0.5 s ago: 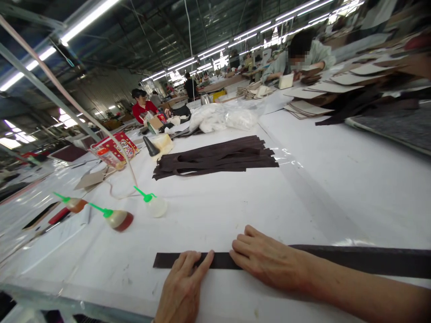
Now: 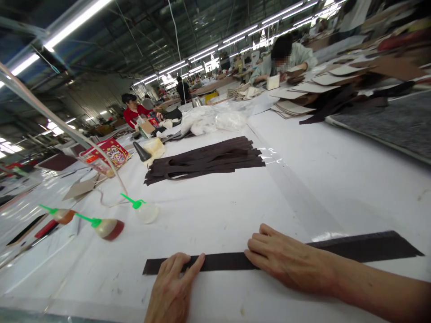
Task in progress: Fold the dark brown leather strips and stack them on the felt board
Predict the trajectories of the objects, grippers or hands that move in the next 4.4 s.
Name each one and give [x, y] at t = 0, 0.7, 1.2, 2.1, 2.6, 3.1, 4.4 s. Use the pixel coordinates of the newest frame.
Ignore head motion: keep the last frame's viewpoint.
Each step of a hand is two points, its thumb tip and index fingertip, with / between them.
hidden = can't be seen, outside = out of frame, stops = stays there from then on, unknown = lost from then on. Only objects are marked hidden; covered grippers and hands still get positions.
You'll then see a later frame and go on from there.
dark brown leather strip: [244, 261] [264, 262] [253, 261] [248, 263] [254, 267] [270, 268] [304, 270]
left hand: [183, 275]/[202, 255] [235, 276]/[254, 252] [233, 273]/[264, 255] [280, 274]/[310, 253] [298, 273]/[324, 262] [314, 264]/[343, 263] [382, 279]/[421, 263]
right hand: [258, 258]/[262, 268] [284, 259]/[288, 267] [317, 263]/[313, 267] [357, 267]/[348, 268] [399, 271]/[370, 264] outside/[402, 265] outside

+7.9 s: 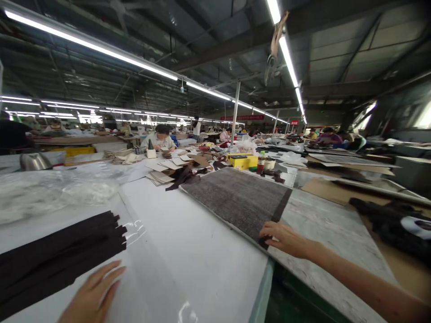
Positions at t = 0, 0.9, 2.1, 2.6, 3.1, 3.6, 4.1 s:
dark brown leather strip: hidden [288, 209] [291, 208] [298, 199] [375, 180] [270, 255] outside
right hand: [267, 238]/[263, 239] [271, 239]/[270, 244] [281, 237]/[274, 239] [344, 192]/[346, 192] [395, 163]/[394, 157] [192, 268]/[189, 277] outside

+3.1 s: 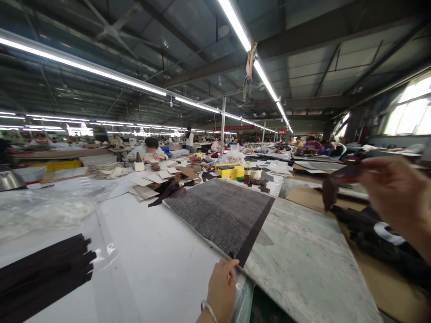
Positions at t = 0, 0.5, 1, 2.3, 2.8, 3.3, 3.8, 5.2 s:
dark brown leather strip: [330, 193] [224, 280] hidden hidden hidden hidden hidden hidden
left hand: [230, 275]/[239, 262] outside/[132, 302] unknown
right hand: [335, 179]/[336, 173] [143, 302]/[139, 313] unknown

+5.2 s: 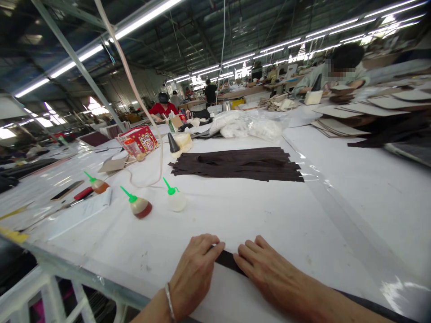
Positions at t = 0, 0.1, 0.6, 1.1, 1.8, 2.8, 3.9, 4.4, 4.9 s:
dark brown leather strip: [337, 293] [337, 295] [369, 307] [367, 320] [309, 292] [297, 295] [274, 282] [283, 285] [280, 279]
left hand: [209, 257]/[228, 248] [221, 264]/[238, 254] [223, 272]/[243, 257] [211, 267]/[234, 253] [225, 269]/[245, 251] [262, 295]/[275, 277] [249, 292]/[263, 275] [253, 291]/[263, 276] [241, 264]/[258, 258]
right hand: [247, 266]/[241, 268] [246, 266]/[240, 266] [280, 282]/[275, 286] [297, 291]/[289, 293] [277, 276]/[271, 278] [282, 275]/[285, 277] [265, 266]/[261, 265] [266, 261]/[265, 265] [279, 270]/[276, 277]

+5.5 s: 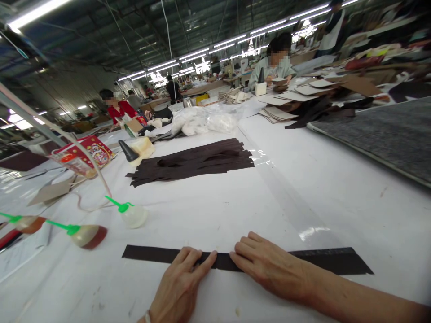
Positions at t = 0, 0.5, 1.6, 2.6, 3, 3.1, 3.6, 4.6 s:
dark brown leather strip: [228, 262] [236, 263] [231, 266] [240, 269] [250, 269] [252, 270] [257, 270] [257, 271]
left hand: [193, 273]/[217, 251] [197, 267]/[222, 253] [264, 276]/[284, 262] [282, 274]/[309, 266] [305, 288]/[338, 276] [304, 286]/[339, 274] [325, 290]/[359, 274] [338, 296]/[363, 275]
right hand: [242, 260]/[238, 264] [260, 262]/[259, 268] [306, 273]/[301, 275] [375, 293]/[356, 287] [386, 296]/[365, 286] [395, 299]/[372, 288] [424, 304]/[387, 291] [426, 301]/[393, 295]

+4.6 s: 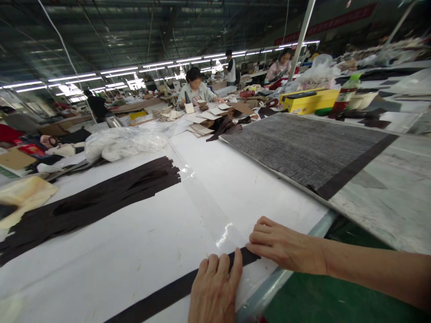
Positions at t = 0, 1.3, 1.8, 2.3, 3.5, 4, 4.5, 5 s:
dark brown leather strip: [162, 299] [152, 294] [126, 298] [121, 191] hidden hidden hidden hidden
left hand: [230, 276]/[239, 250] outside outside [27, 213]/[11, 217] [175, 195]/[179, 190] [286, 199]/[306, 195] [314, 203]/[333, 200] [311, 203]/[331, 195]

